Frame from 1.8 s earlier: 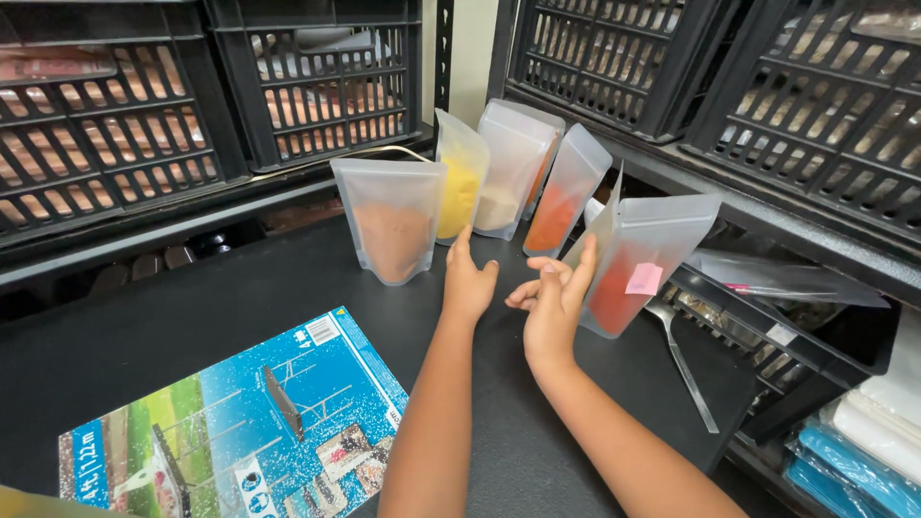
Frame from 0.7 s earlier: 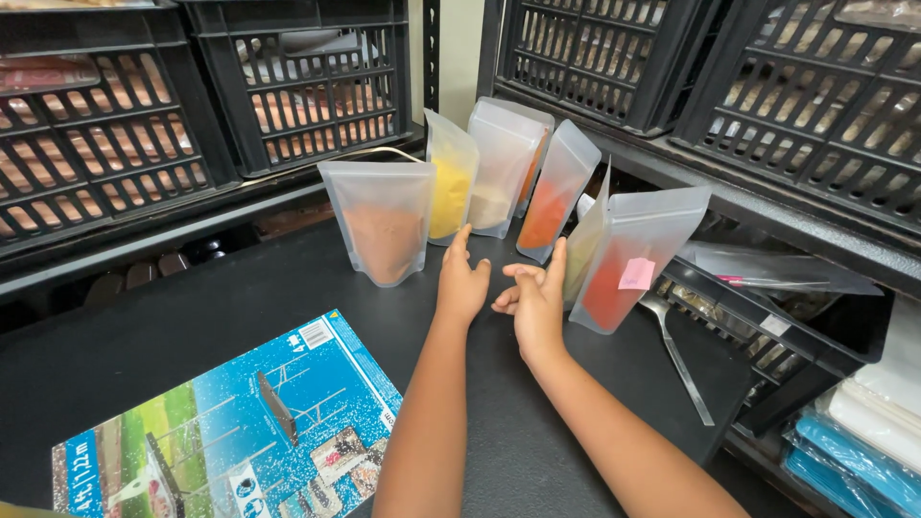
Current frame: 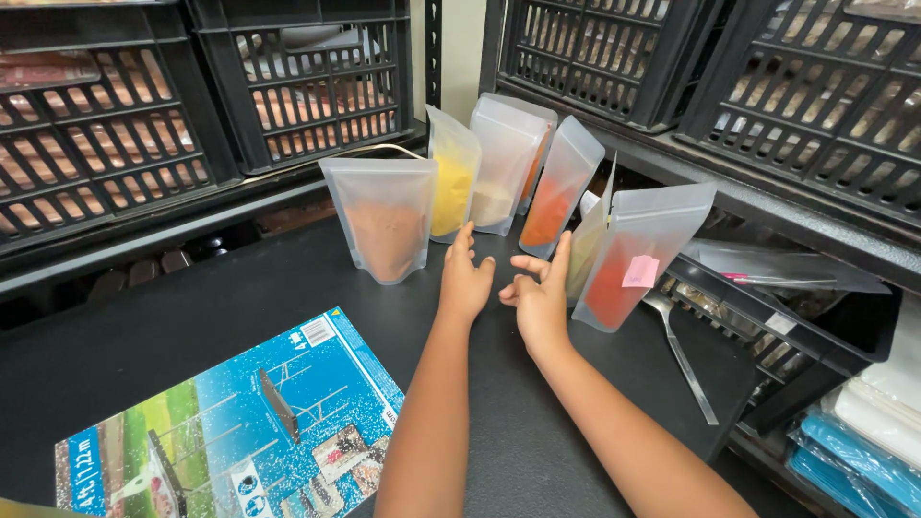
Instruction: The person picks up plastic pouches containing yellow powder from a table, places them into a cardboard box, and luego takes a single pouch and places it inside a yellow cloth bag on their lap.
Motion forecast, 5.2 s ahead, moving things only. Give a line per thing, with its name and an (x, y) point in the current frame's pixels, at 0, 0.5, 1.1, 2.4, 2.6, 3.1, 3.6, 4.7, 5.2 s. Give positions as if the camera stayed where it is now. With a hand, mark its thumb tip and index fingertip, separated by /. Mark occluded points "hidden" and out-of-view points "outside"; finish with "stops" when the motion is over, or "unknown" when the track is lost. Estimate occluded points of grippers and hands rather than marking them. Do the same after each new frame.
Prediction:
left hand: (489, 262)/(469, 226) (490, 260)/(472, 226) (500, 244)/(496, 220) outside outside unknown
right hand: (525, 279)/(570, 238) (523, 283)/(567, 237) (511, 286)/(546, 230) outside/(409, 512) outside outside outside outside outside

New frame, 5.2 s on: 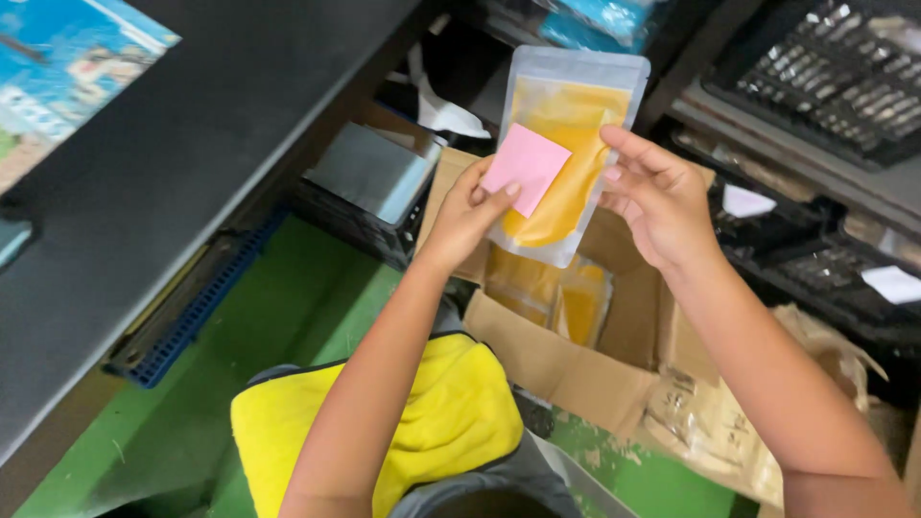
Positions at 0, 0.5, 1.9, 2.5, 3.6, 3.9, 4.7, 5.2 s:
small yellow powder pouch with pink note: (561, 152) (548, 227) (555, 261) (553, 298) (559, 291) stops
yellow cloth with dark trim: (381, 420) (381, 420) (381, 420) (381, 420) (381, 420) (381, 420) (381, 420) (343, 494)
left hand: (523, 181)/(506, 149) (560, 261)/(529, 240) (543, 276)/(522, 261) (539, 263)/(522, 259) (524, 271)/(531, 259) (447, 271)/(454, 254) (233, 404)/(222, 383) outside
right hand: (603, 174)/(607, 134) (592, 263)/(595, 246) (557, 285)/(578, 268) (540, 322)/(546, 319) (522, 292)/(518, 284) (484, 290)/(481, 277) (371, 357)/(361, 339) (337, 423)/(328, 405)

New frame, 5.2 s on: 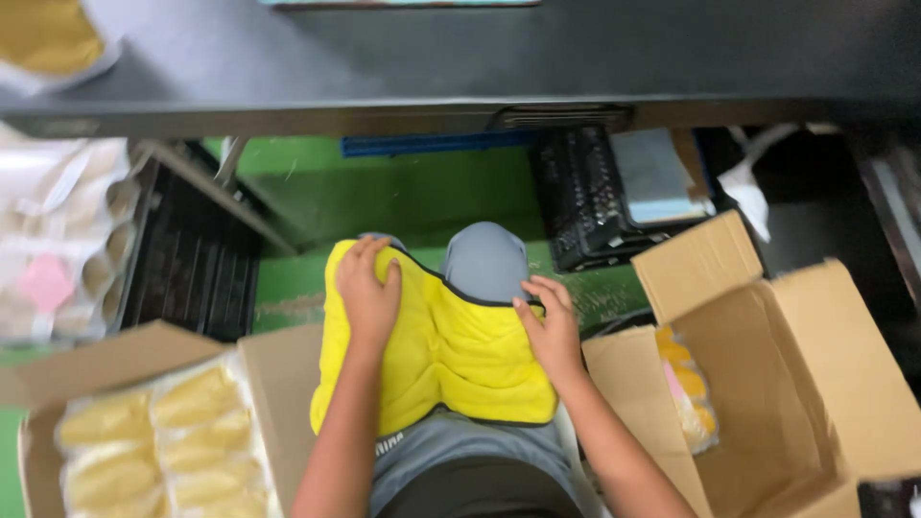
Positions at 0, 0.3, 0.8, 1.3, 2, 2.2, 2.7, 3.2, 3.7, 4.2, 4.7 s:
yellow cloth with dark trim: (439, 345) (428, 350) (444, 320) (464, 312) (457, 315) (448, 317) (453, 325) stops
left hand: (393, 261)/(387, 240) (347, 294)/(324, 276) (345, 270)/(301, 239) (407, 269)/(375, 237) (402, 276)/(380, 230) (409, 283)/(399, 234) (424, 284)/(404, 241) (424, 284)/(409, 252) (429, 281)/(421, 259) (431, 286)/(423, 268) (433, 285)/(427, 269)
right hand: (518, 302)/(523, 285) (489, 310)/(489, 280) (512, 254)/(526, 217) (521, 296)/(548, 255) (519, 284)/(540, 250) (499, 290)/(517, 245) (487, 294)/(501, 255) (489, 296)/(496, 266) (494, 298)/(499, 269) stops

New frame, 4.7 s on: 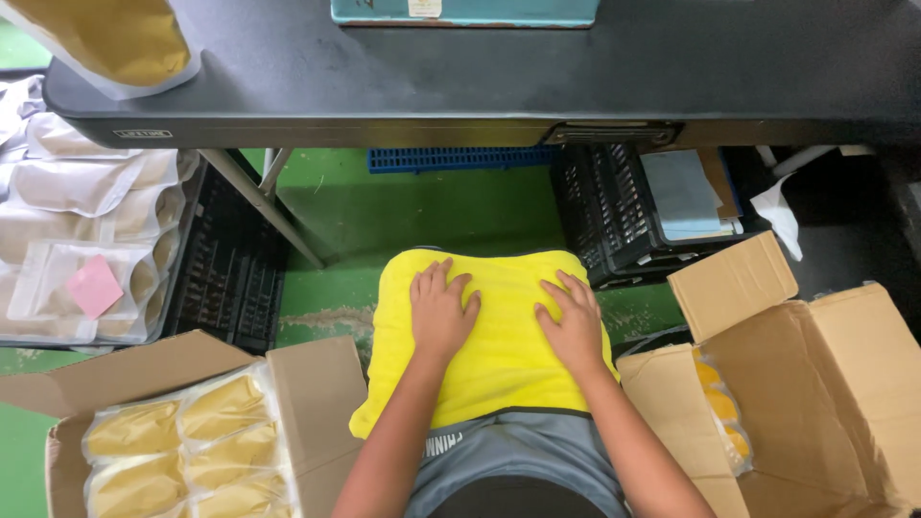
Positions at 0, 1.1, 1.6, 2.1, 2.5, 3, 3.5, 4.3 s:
left hand: (475, 294)/(468, 278) (476, 294)/(470, 279) (475, 296)/(471, 282) (474, 297)/(468, 284) (473, 297)/(469, 283) (484, 296)/(476, 280) (497, 303)/(492, 286) (495, 308)/(490, 291)
right hand: (539, 307)/(542, 284) (542, 313)/(544, 288) (543, 316)/(540, 294) (539, 301)/(561, 269) (545, 294)/(577, 267) (577, 286)/(573, 269) (582, 291)/(586, 278) (575, 291)/(584, 276)

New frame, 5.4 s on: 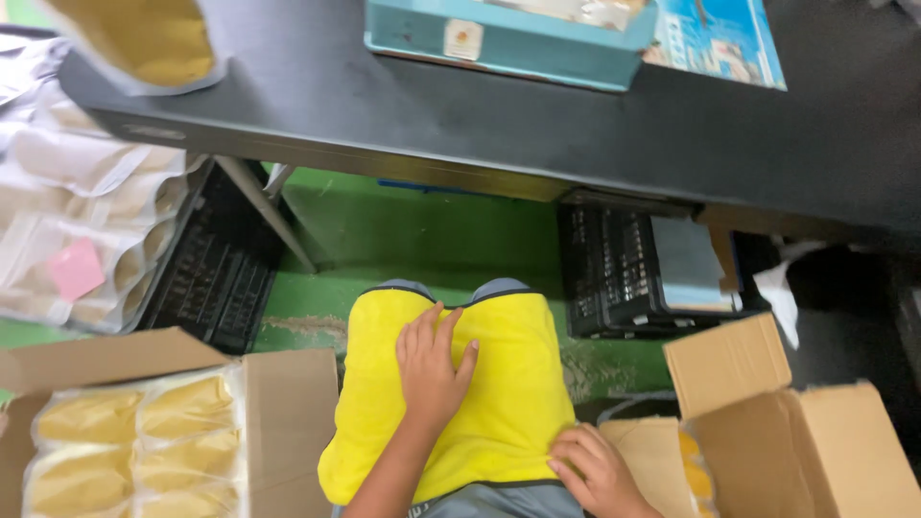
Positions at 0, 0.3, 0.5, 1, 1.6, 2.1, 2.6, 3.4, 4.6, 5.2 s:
yellow cloth with dark trim: (460, 391) (442, 403) (491, 340) stops
large mustard powder pouch: (147, 40) (147, 40) (147, 40) (147, 40) (147, 40) (147, 40) (147, 40) outside (862, 31) (842, 31)
left hand: (473, 342)/(457, 313) (449, 353)/(434, 326) (461, 355)/(446, 321) (473, 368)/(464, 324) (423, 321)/(411, 281) (239, 180)/(200, 130) outside (174, 35)/(154, 23) (780, 117)/(815, 34) (736, 113)/(748, 71)
right hand: (551, 460)/(552, 454) (552, 469)/(561, 476) (531, 424)/(528, 411) (543, 370)/(580, 328) (502, 331)/(502, 306) (353, 171)/(340, 161) outside (239, 122)/(254, 78) (756, 105)/(797, 97) (768, 101)/(826, 82)

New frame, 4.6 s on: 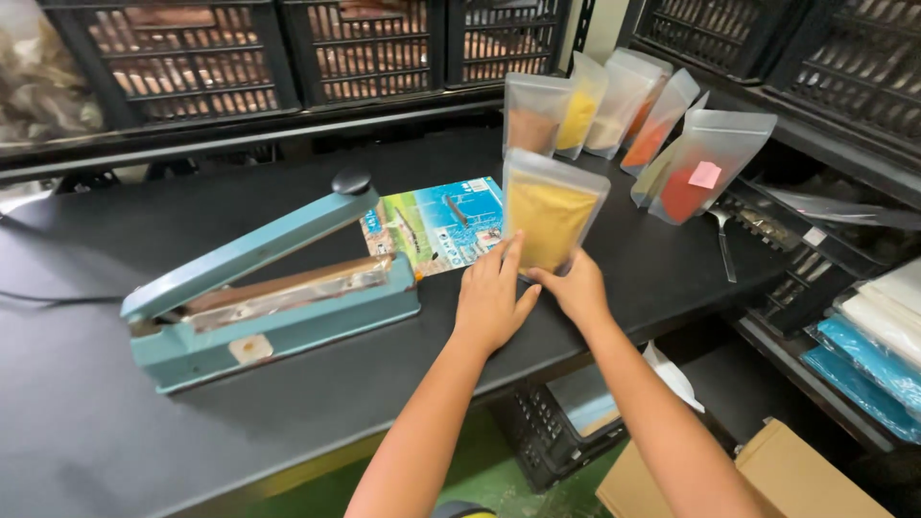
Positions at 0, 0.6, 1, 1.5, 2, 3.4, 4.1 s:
large mustard powder pouch: (550, 216) (542, 214) (538, 215) (532, 232) (532, 232) hidden hidden
left hand: (537, 289)/(520, 232) (509, 294)/(500, 261) (507, 323)/(504, 280) (443, 376)/(428, 326) (276, 504)/(233, 454) outside outside
right hand: (525, 274)/(551, 254) (529, 270)/(560, 240) (530, 273)/(570, 226) (486, 317)/(524, 281) (280, 450)/(305, 384) outside outside

